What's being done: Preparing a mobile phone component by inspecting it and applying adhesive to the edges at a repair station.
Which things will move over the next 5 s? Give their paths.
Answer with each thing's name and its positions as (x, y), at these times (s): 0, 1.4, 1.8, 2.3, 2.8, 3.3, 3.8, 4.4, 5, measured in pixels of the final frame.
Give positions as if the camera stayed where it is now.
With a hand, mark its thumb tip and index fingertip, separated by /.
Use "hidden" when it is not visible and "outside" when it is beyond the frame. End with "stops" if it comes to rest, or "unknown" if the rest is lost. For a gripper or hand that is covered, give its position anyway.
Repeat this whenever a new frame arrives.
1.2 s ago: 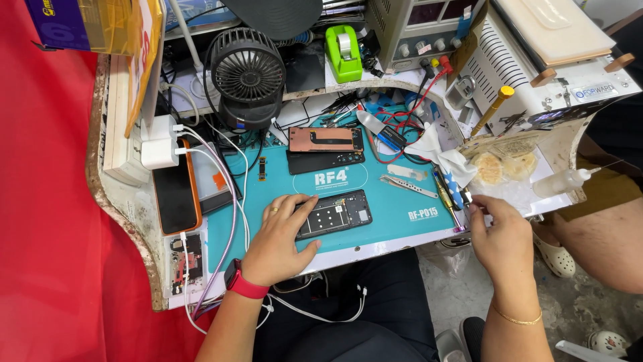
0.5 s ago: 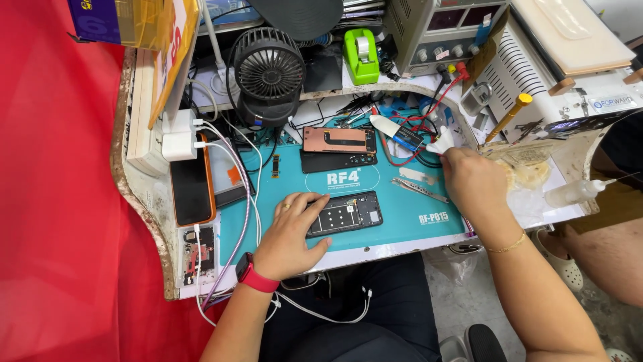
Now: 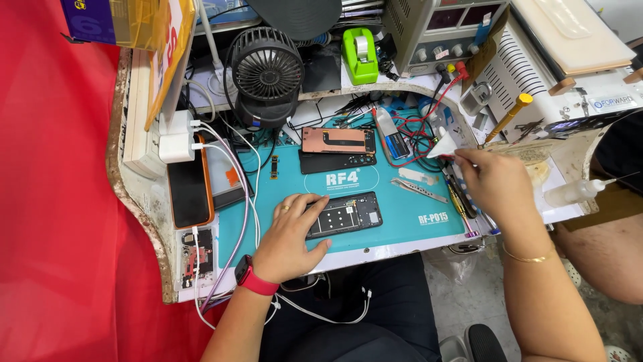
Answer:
wooden drawer: hidden (489, 241) (486, 255) (499, 280) (506, 283) stops
white adhesive tube: hidden hidden hidden (421, 275) (422, 272) (519, 293) (493, 285) (475, 272) (459, 276)
left hand: (329, 241)/(329, 199) (331, 242)/(329, 199) (334, 239)/(329, 198) (335, 239)/(330, 194) (336, 238)/(330, 194) (336, 240)/(330, 196) (337, 238)/(331, 197) stops
right hand: (460, 159)/(458, 154) (471, 262)/(468, 251) (464, 278)/(469, 284) (488, 335)/(495, 347) (429, 288)/(433, 259) (567, 304)/(541, 293) (536, 295)/(516, 280) (512, 278)/(493, 262) (513, 236)/(507, 230)

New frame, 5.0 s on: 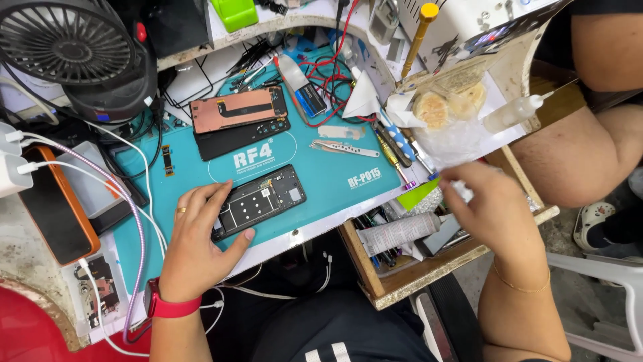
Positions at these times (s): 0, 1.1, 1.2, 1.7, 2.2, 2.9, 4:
clear plastic bag: (457, 143) (461, 134) (502, 132) (486, 139) (441, 141) (438, 146) (472, 145)
white tissue: (362, 99) (362, 99) (362, 99) (362, 99) (362, 99) (362, 99) (517, 154)
right hand: (445, 186)/(440, 179) (461, 149)/(483, 108) (426, 133)/(431, 114) (376, 122)/(364, 107) (444, 99)/(443, 96) (451, 127)/(449, 122) (539, 149)/(529, 149)

